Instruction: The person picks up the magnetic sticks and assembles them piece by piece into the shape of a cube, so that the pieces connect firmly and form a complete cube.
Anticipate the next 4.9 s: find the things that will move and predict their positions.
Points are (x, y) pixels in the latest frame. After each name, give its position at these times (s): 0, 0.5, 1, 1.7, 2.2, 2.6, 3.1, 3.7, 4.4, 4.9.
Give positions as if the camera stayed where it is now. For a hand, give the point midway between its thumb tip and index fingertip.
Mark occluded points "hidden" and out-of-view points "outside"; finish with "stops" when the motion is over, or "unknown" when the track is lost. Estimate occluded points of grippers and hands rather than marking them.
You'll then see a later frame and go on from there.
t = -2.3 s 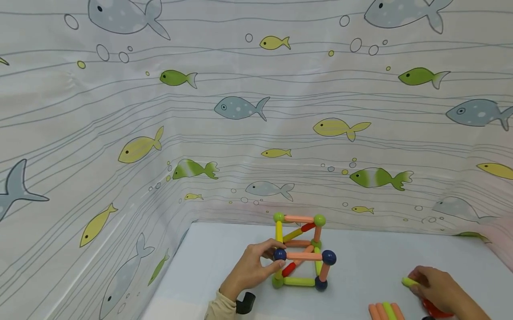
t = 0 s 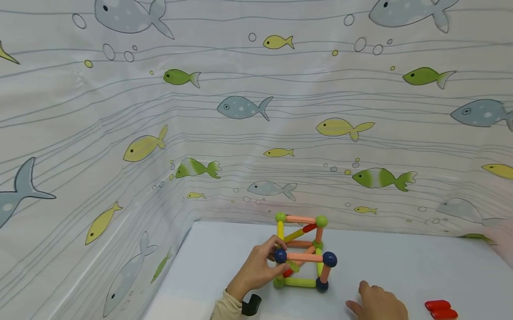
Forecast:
long orange stick: hidden hidden (349, 304) (305, 276) (303, 275) (302, 274) (302, 273) (303, 272) (307, 272) (306, 278)
left hand: (284, 260) (284, 260) (284, 260) (284, 260) (284, 260) (283, 260) (281, 259) (281, 259) (277, 273) (276, 275)

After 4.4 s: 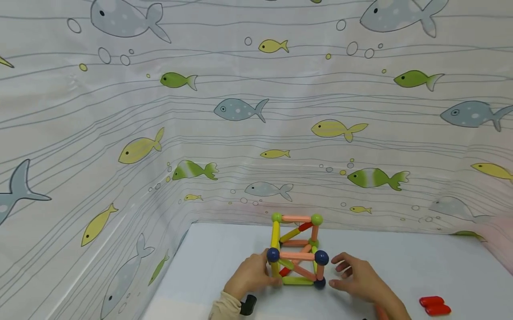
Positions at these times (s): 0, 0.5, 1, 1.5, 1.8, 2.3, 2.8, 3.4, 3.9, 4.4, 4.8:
magnetic stick-and-ball cube frame: (297, 252) (303, 254) (307, 247) stops
long orange stick: (380, 312) (380, 312) (380, 312) (380, 312) (380, 311) (380, 310) (369, 240) (314, 249) (307, 253) stops
left hand: (274, 273) (273, 276) (272, 254) (273, 237) (285, 249) (285, 252) (285, 252) (284, 252) (284, 252) (287, 254) (289, 254)
right hand: (325, 276) (314, 296) (290, 293) (365, 296) (366, 305) (365, 293) (369, 246) (317, 251) (309, 255) (312, 255) (314, 254)

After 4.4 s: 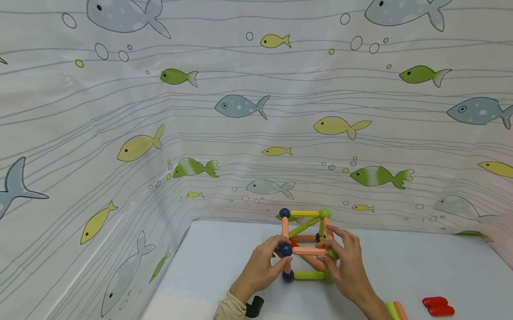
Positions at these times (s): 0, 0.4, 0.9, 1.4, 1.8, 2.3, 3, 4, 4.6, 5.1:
long orange stick: (401, 310) (401, 310) (401, 310) (401, 310) (401, 310) (401, 310) (395, 308) (377, 279) (311, 278) (302, 264)
short red stick: (435, 302) (435, 302) (432, 302) (430, 302) (425, 298) hidden hidden hidden (420, 294) (420, 294)
right hand: (313, 254) (315, 253) (382, 267) (410, 309) (415, 306) unknown

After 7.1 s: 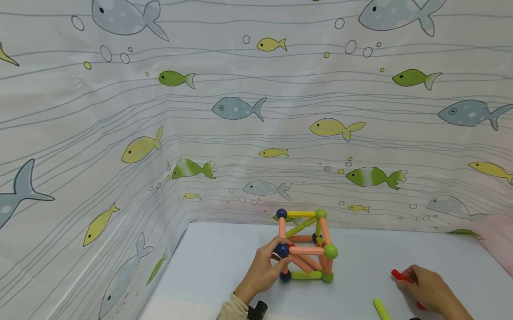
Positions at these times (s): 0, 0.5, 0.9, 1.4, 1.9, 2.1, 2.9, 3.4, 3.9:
short red stick: (401, 276) (340, 281) (319, 279) (316, 276) (317, 277) (317, 276) (322, 285) (319, 276) (317, 275)
right hand: (397, 286) (336, 287) (315, 287) (311, 280) (311, 280) (310, 280) (316, 287) (311, 279) (308, 276)

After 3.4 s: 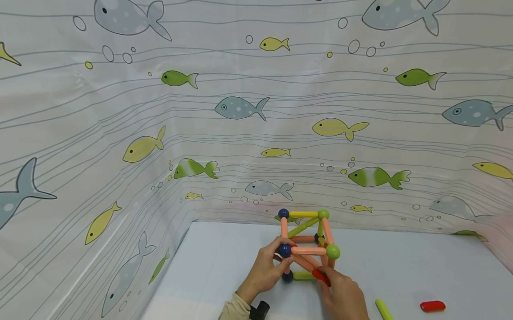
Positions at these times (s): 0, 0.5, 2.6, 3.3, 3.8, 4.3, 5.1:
long lime green stick: (383, 309) (383, 309) (384, 308) (352, 237) (303, 231) (298, 235) (302, 236)
short red stick: (433, 306) (433, 306) (433, 306) (433, 306) (433, 306) (433, 306) (418, 297)
right hand: (314, 279) (310, 277) (375, 306) (358, 228) (311, 220) (307, 225) unknown

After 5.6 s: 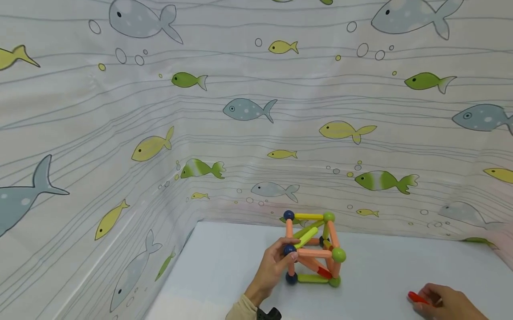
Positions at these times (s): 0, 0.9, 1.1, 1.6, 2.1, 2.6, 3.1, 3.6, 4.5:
short red stick: (418, 299) (338, 221) (329, 219) (322, 222) (330, 212) (331, 211) (321, 221) (320, 226) (313, 246)
right hand: (414, 307) (341, 216) (331, 215) (321, 216) (326, 210) (323, 214) (315, 223) (313, 230) (341, 234)

